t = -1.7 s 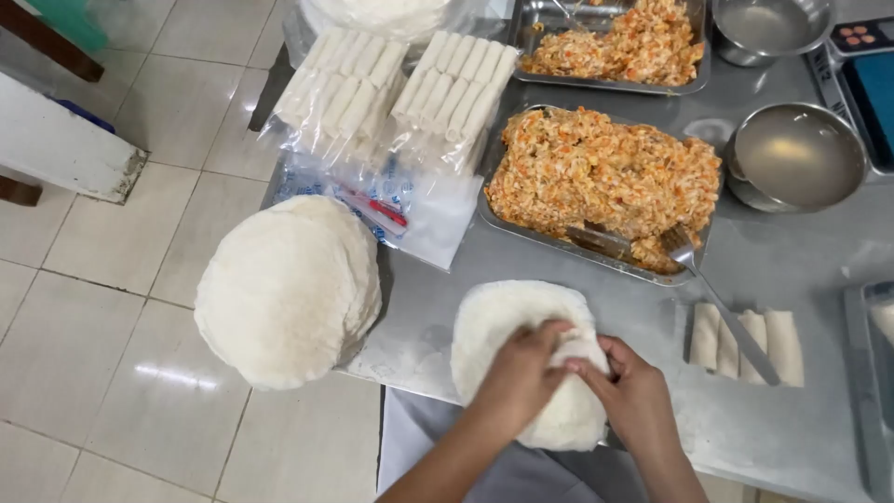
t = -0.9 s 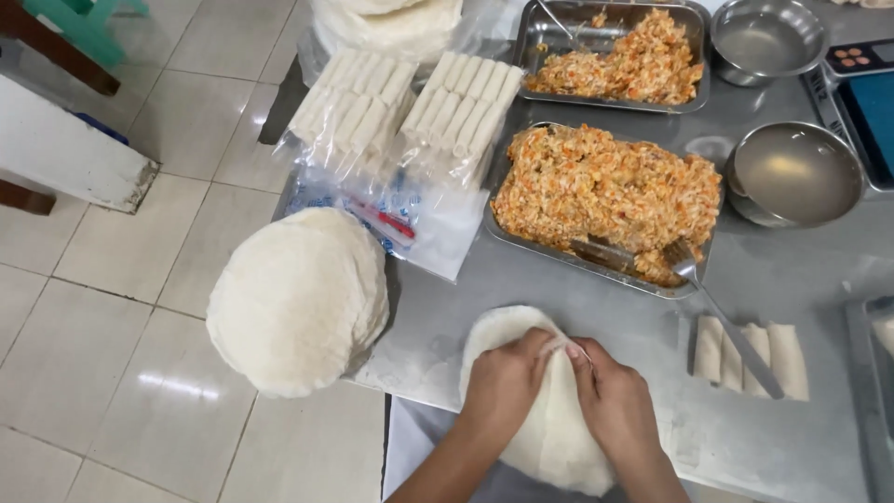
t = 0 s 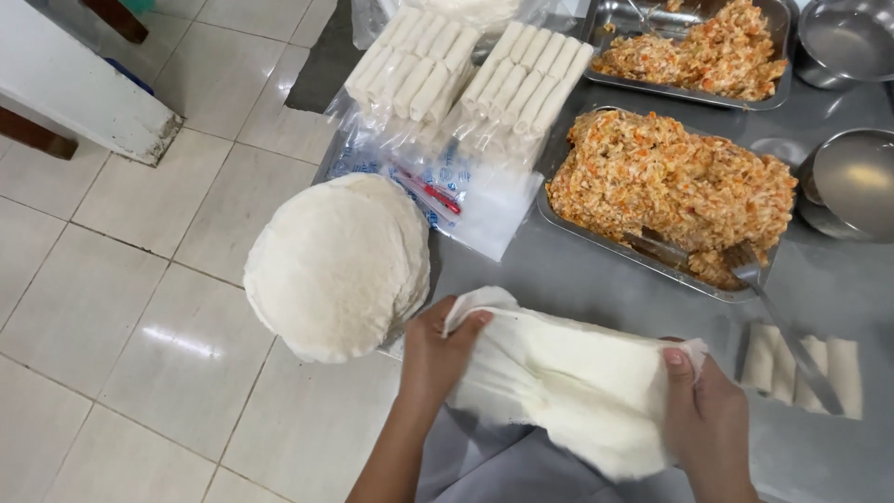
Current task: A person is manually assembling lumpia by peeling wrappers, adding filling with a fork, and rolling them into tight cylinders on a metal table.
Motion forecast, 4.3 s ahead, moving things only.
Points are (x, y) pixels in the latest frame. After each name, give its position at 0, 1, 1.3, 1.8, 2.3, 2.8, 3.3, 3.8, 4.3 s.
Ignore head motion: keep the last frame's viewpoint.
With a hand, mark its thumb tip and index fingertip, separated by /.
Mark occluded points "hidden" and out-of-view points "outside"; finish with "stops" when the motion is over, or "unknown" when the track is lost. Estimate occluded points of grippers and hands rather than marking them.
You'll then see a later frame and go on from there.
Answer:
metal fork: (782, 328) (763, 295) (789, 281) (777, 272) (668, 339) (635, 394) (695, 323) (782, 329) (782, 329)
thin white lumpia wrapper: (587, 388) (608, 342) (596, 314) (596, 314) (596, 314) (596, 314) (589, 340) (586, 320) (582, 319)
dollop of orange filling: hidden hidden hidden (737, 262) (624, 310) (572, 343) (569, 368) hidden hidden
left hand: (484, 312)/(479, 324) (552, 313)/(541, 278) (564, 309)/(575, 287) (675, 312)/(674, 282) (559, 353)/(579, 367) (551, 387)/(553, 368) (567, 418)/(570, 404) (570, 359)/(568, 342) (520, 335)/(529, 333)
right hand: (678, 354)/(660, 348) (757, 340)/(781, 306) (828, 341)/(823, 305) (868, 348)/(802, 280) (726, 403)/(690, 345) (690, 442)/(651, 408) (776, 395)/(717, 327) (573, 372)/(567, 337) (540, 358)/(531, 341)

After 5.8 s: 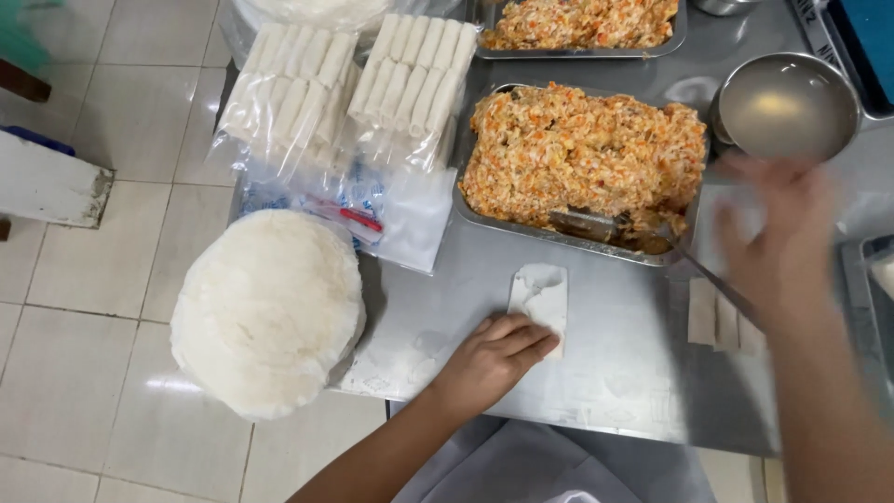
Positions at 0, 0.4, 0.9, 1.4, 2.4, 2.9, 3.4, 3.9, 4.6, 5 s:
thin white lumpia wrapper: (538, 310) (528, 351) (532, 350) (526, 336) (529, 322) (634, 381) hidden hidden hidden hidden
thin white lumpia wrapper: hidden hidden hidden hidden hidden hidden hidden (428, 351) (522, 305) (525, 313)
left hand: (533, 350)/(555, 338) (538, 392)/(549, 385) (535, 384)/(539, 357) (519, 363)/(518, 342) (511, 323)/(526, 312) (526, 413)/(525, 365) (397, 400)/(407, 392) (386, 305)/(393, 337) (565, 363)/(559, 366) (550, 368)/(553, 369)
right hand: (730, 207)/(725, 164) (559, 402)/(526, 325) (540, 396)/(541, 375) (538, 367)/(534, 350) (570, 345)/(537, 317) (660, 403)/(655, 381) (726, 354)/(759, 335) (611, 379)/(541, 378) (592, 365)/(588, 338) (580, 370)/(582, 347)

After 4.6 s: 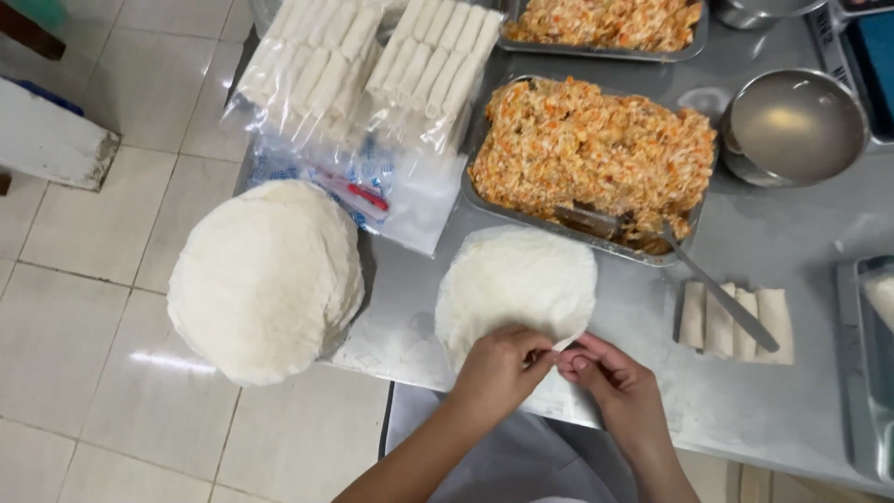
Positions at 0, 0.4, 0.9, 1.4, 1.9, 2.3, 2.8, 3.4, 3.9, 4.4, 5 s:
thin white lumpia wrapper: (517, 296) (519, 304) (521, 322) (538, 359) (549, 372) (576, 374) (553, 322) (552, 322) (549, 318) (553, 356) (524, 315)
left hand: (554, 355)/(547, 357) (538, 359)/(541, 361) (518, 344)/(506, 357) (516, 346)/(524, 337) (518, 335)/(509, 306) (312, 330)/(313, 333) (477, 355)/(483, 339) (584, 385)/(588, 392) (576, 376)/(580, 374) (534, 280)/(549, 271) (559, 381)/(571, 371)
right hand: (580, 360)/(578, 335) (568, 364)/(572, 342) (583, 374)/(572, 355) (597, 389)/(587, 342) (591, 349)/(595, 328) (691, 326)/(704, 318) (659, 359)/(653, 324) (598, 394)/(603, 369) (594, 387)/(599, 370) (607, 391)/(599, 391) (613, 363)/(612, 332)

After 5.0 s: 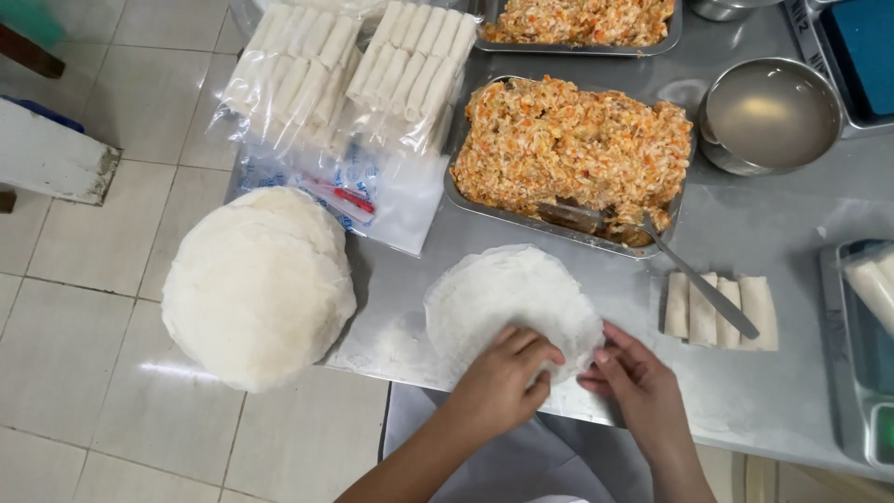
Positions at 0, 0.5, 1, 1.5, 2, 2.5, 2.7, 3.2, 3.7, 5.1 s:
thin white lumpia wrapper: (511, 310) (509, 301) (536, 298) (525, 310) (540, 303) (534, 310) (537, 310) (534, 307) (535, 322) (541, 348)
left hand: (546, 374)/(558, 364) (424, 329)/(450, 317) (547, 357)/(550, 353) (577, 365)/(580, 359) (579, 367)/(584, 367) (575, 368)/(574, 372) (578, 385)/(575, 385) (556, 355)/(576, 348) (528, 349)/(543, 349) (558, 302)/(548, 306)
right hand: (601, 355)/(601, 326) (621, 331)/(595, 318) (633, 329)/(605, 326) (600, 374)/(602, 336) (606, 381)/(608, 346) (593, 389)/(603, 358) (584, 390)/(601, 356) (591, 386)/(604, 412) (598, 372)/(588, 350) (586, 309)/(583, 308)

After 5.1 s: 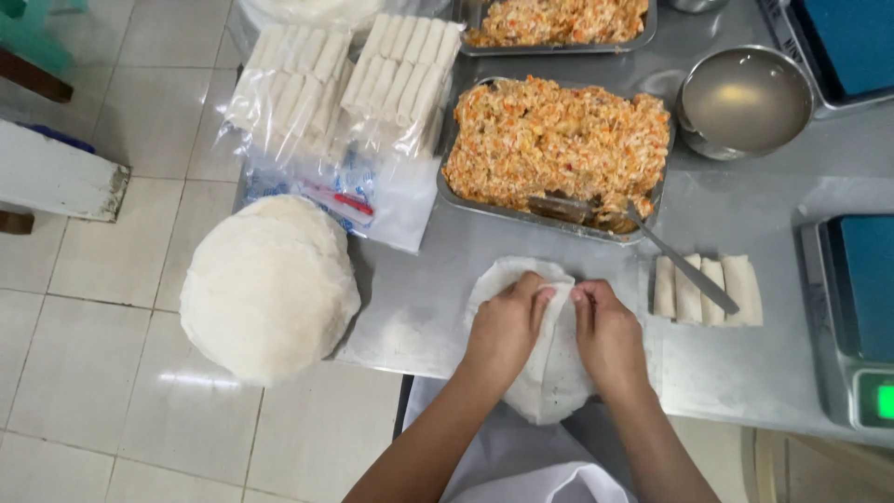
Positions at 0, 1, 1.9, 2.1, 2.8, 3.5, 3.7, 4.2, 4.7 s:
metal fork: (675, 257) (675, 257) (662, 209) (665, 223) (574, 343) (570, 297) (647, 221) (667, 264) (667, 264)
thin white lumpia wrapper: (538, 335) (538, 307) (530, 278) (530, 278) (530, 278) (523, 290) (529, 294) (523, 293) (519, 295)
dollop of orange filling: hidden hidden hidden (617, 204) (521, 314) (518, 330) hidden hidden hidden
left hand: (550, 290)/(541, 295) (515, 281)/(551, 247) (538, 297)/(528, 250) (579, 268)/(564, 232) (518, 352)/(514, 350) (516, 369)/(511, 371) (515, 337)/(511, 335) (522, 336)/(516, 325) (470, 337)/(483, 321)
right hand: (578, 296)/(576, 295) (593, 307)/(547, 287) (748, 257)/(687, 214) (719, 256)/(692, 238) (612, 363)/(586, 352) (620, 350)/(587, 304) (706, 285)/(676, 231) (534, 353)/(522, 328) (495, 336)/(485, 325)

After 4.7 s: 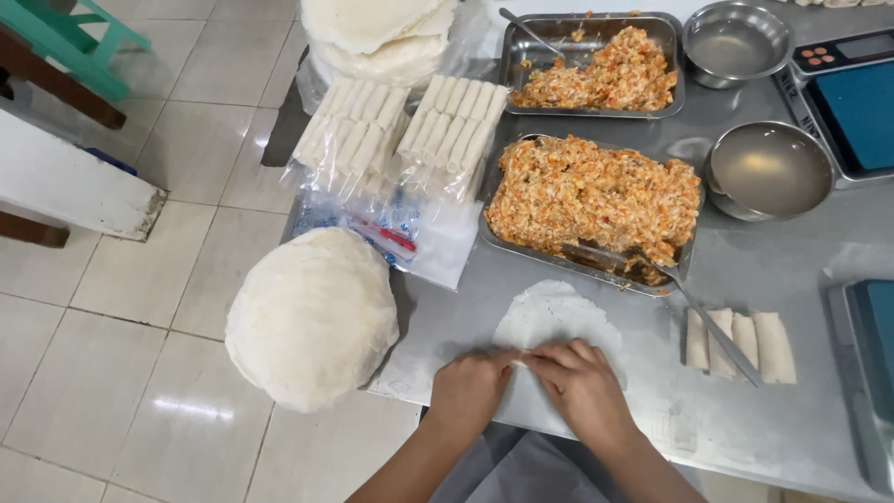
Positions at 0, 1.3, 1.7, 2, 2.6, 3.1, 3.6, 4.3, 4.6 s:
metal fork: (700, 310) (700, 310) (700, 310) (700, 310) (700, 310) (700, 310) (700, 310) (700, 310) (683, 291)
thin white lumpia wrapper: (555, 333) (558, 329) (543, 364) (540, 364) (539, 350) (547, 347) (557, 397) hidden hidden
thin white lumpia wrapper: hidden hidden hidden hidden hidden hidden hidden (312, 307) (486, 301)
left hand: (503, 370)/(516, 356) (546, 366)/(574, 357) (544, 409)/(552, 397) (543, 398)/(550, 390) (532, 368)/(530, 359) (534, 337)/(529, 330) (544, 408)/(556, 381) (382, 303)/(383, 298) (524, 383)/(527, 372)
right hand: (531, 371)/(522, 358) (730, 244)/(765, 208) (553, 375)/(539, 309) (546, 415)/(556, 374) (545, 378)/(540, 361) (572, 356)/(564, 337) (574, 415)/(567, 387) (777, 364)/(785, 352) (706, 326)/(700, 300)

